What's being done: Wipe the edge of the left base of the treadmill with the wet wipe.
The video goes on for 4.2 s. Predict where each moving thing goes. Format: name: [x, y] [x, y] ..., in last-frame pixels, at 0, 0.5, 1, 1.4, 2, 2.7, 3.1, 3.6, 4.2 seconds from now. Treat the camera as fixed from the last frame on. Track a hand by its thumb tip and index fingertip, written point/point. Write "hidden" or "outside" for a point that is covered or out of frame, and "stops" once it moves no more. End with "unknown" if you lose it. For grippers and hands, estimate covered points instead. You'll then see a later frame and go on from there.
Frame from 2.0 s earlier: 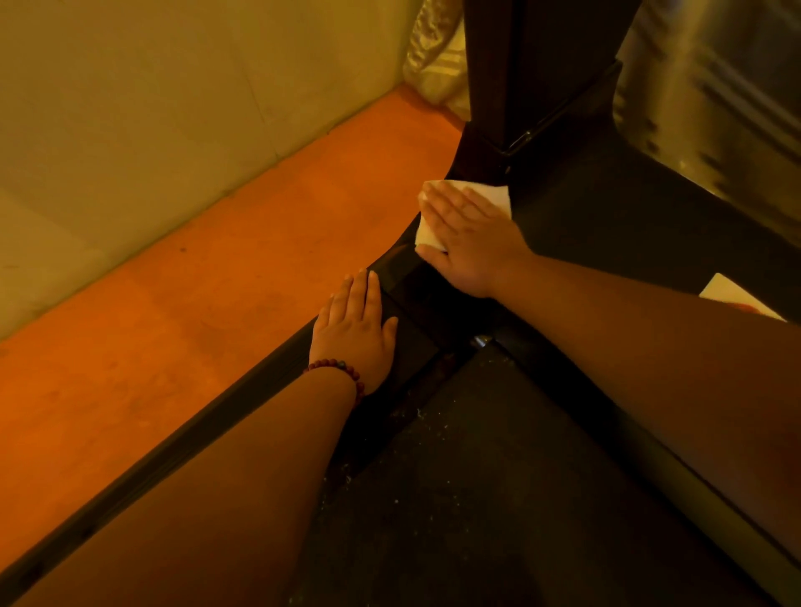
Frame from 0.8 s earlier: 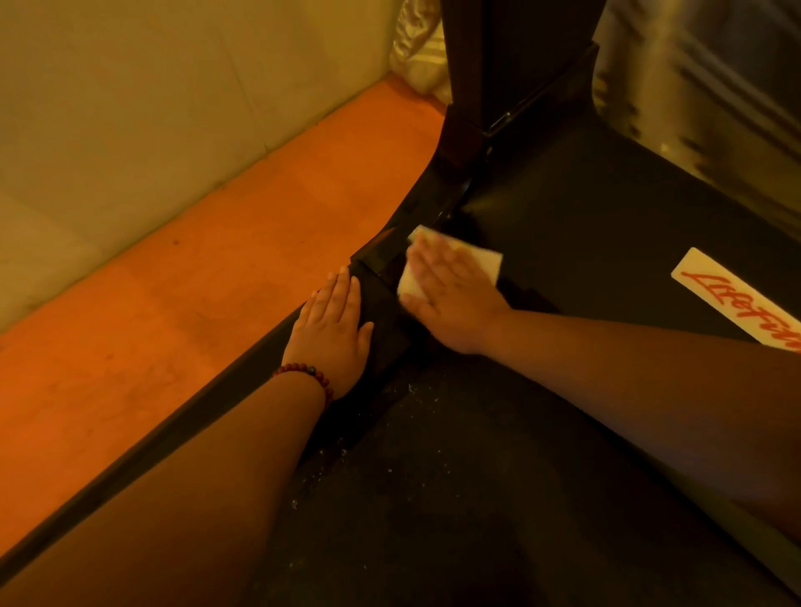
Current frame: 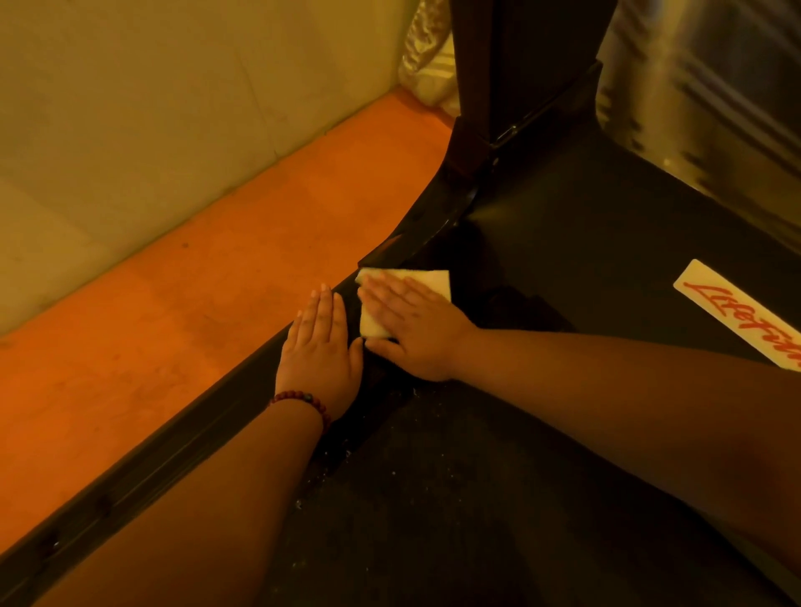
white folded wet wipe: [405, 297] [391, 279] [366, 297] [376, 297] [388, 319] [392, 324] [383, 337] [381, 321] [358, 309]
left hand: [361, 329]/[334, 284] [347, 337]/[323, 293] [342, 337]/[317, 294] [342, 340]/[318, 296] [335, 353]/[309, 309] [315, 366]/[291, 320] [316, 367]/[292, 320] [304, 367]/[274, 323] [302, 366]/[272, 322]
right hand: [365, 338]/[359, 283] [355, 316]/[346, 264] [330, 340]/[322, 285] [347, 337]/[338, 282] [356, 357]/[351, 303] [352, 367]/[357, 304] [341, 387]/[344, 320] [349, 359]/[344, 303] [329, 346]/[317, 294]

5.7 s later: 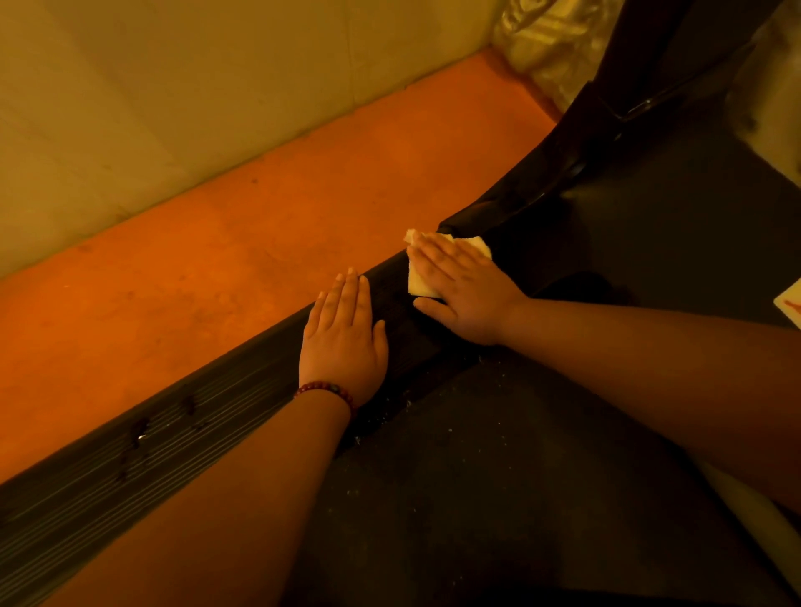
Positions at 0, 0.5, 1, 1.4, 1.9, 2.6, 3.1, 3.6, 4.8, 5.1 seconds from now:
white folded wet wipe: [448, 260] [422, 291] [447, 290] [433, 299] [426, 324] [420, 311] [439, 266] [393, 292] [456, 283] [428, 311]
left hand: [381, 313]/[359, 267] [377, 316]/[354, 270] [372, 328]/[349, 280] [371, 331]/[349, 281] [368, 337]/[345, 287] [362, 338]/[334, 288] [359, 334]/[337, 287] [357, 334]/[336, 288] [356, 336]/[336, 289] [355, 340]/[337, 292]
right hand: [414, 298]/[408, 240] [387, 317]/[381, 268] [405, 306]/[420, 262] [387, 322]/[400, 271] [397, 356]/[390, 304] [398, 345]/[382, 291] [396, 282]/[404, 235] [368, 326]/[349, 277] [417, 301]/[423, 256] [397, 339]/[391, 285]

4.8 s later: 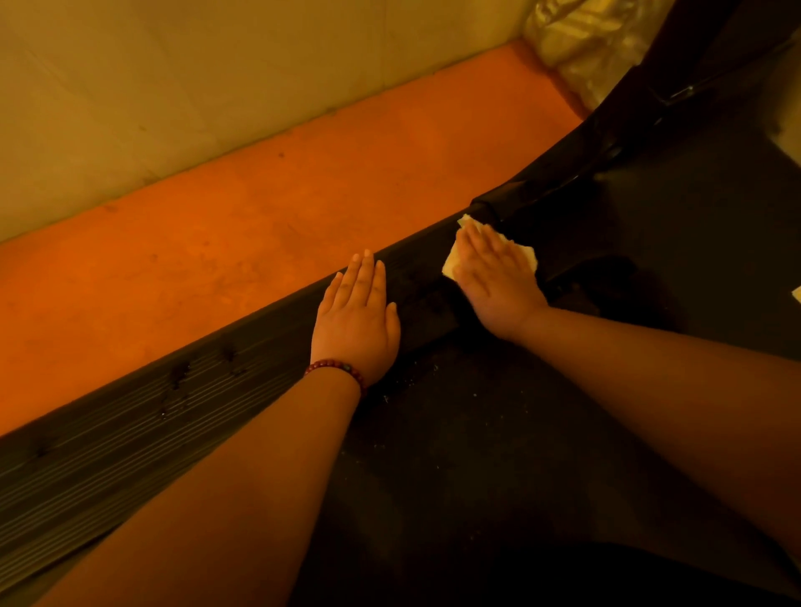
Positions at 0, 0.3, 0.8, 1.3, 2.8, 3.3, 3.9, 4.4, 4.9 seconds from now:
white folded wet wipe: [491, 254] [464, 277] [466, 268] [428, 286] [401, 266] [434, 255] [386, 296] [374, 293] [410, 262]
left hand: [393, 297]/[376, 251] [392, 301]/[377, 254] [382, 317]/[362, 265] [381, 316]/[362, 266] [366, 315]/[335, 267] [368, 315]/[336, 266] [340, 342]/[307, 289] stops
right hand: [453, 269]/[458, 227] [434, 301]/[428, 252] [428, 282]/[436, 241] [393, 320]/[392, 266] [378, 310]/[367, 254] [399, 287]/[399, 236] [355, 337]/[349, 278] [349, 337]/[336, 280] [366, 285]/[378, 237]

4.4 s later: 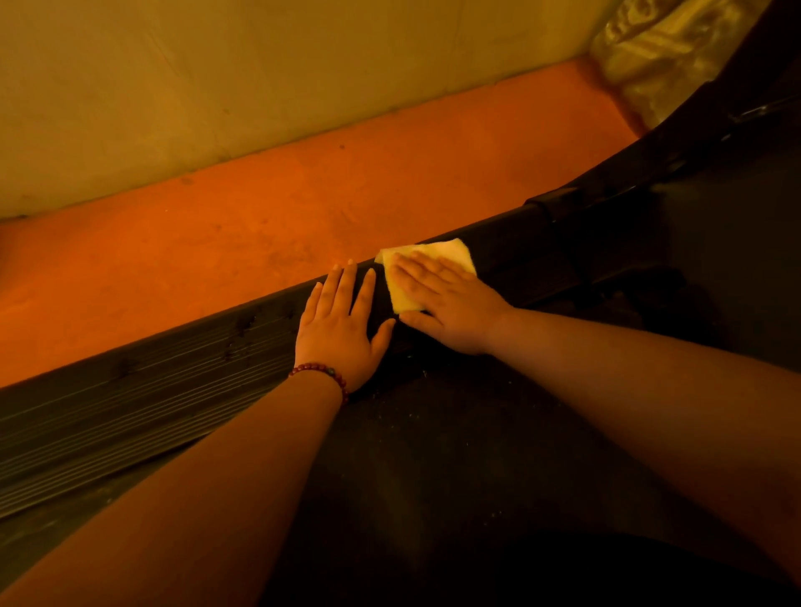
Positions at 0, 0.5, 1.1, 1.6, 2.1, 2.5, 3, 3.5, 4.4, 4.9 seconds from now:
white folded wet wipe: [428, 272] [463, 248] [446, 270] [474, 267] [446, 290] [455, 293] [476, 287] [443, 308] [453, 283] [441, 265]
left hand: [391, 315]/[368, 262] [390, 313]/[367, 262] [391, 313]/[366, 261] [391, 314]/[366, 262] [387, 315]/[365, 263] [383, 317]/[364, 265] [383, 318]/[363, 265] [383, 318]/[363, 265] [368, 321]/[348, 270] [367, 321]/[347, 270]
right hand: [400, 309]/[394, 256] [420, 265]/[435, 223] [414, 303]/[413, 253] [433, 291]/[441, 246] [414, 322]/[413, 272] [421, 327]/[426, 276] [425, 312]/[447, 265] [408, 360]/[410, 300] [411, 322]/[420, 269] [399, 297]/[406, 249]

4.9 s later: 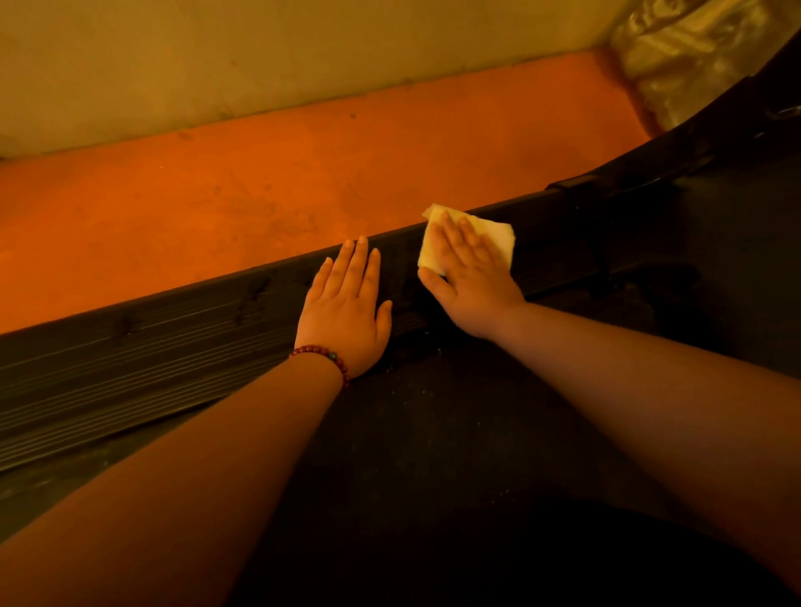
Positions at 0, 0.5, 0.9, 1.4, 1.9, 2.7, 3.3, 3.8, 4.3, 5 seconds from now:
white folded wet wipe: [467, 242] [422, 250] [437, 237] [435, 258] [452, 259] [465, 280] [464, 261] [441, 248] [396, 247] [421, 266]
left hand: [389, 294]/[371, 240] [384, 291]/[361, 238] [384, 292]/[360, 240] [358, 296]/[337, 243] [353, 303]/[332, 250] [351, 303]/[331, 251] [341, 300]/[323, 247] [334, 302]/[311, 252] stops
right hand: [421, 272]/[430, 223] [396, 284]/[387, 236] [409, 251]/[396, 231] [414, 267]/[401, 248] [426, 270]/[423, 234] [443, 292]/[434, 259] [439, 273]/[440, 233] [416, 257]/[418, 216] [368, 262]/[358, 222] [396, 285]/[386, 242]

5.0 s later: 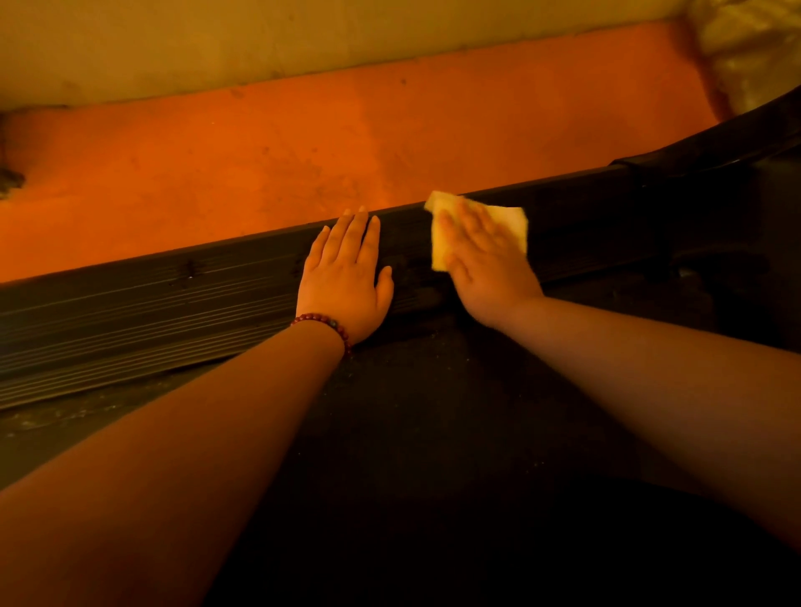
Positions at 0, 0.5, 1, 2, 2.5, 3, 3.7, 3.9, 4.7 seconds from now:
white folded wet wipe: [478, 233] [496, 252] [506, 255] [490, 242] [482, 218] [447, 217] [415, 239] [430, 234] [446, 249]
left hand: [387, 263]/[370, 212] [381, 270]/[365, 213] [374, 274]/[354, 218] [350, 277]/[335, 221] [350, 276]/[335, 222] [349, 275]/[329, 217] [349, 275]/[329, 215] [347, 271]/[327, 215] [329, 287]/[299, 230]
right hand: [451, 251]/[444, 206] [462, 267]/[465, 226] [472, 269]/[474, 228] [461, 251]/[469, 208] [454, 230]/[453, 187] [417, 227]/[416, 184] [397, 264]/[375, 223] [403, 257]/[385, 212] [418, 271]/[403, 230]

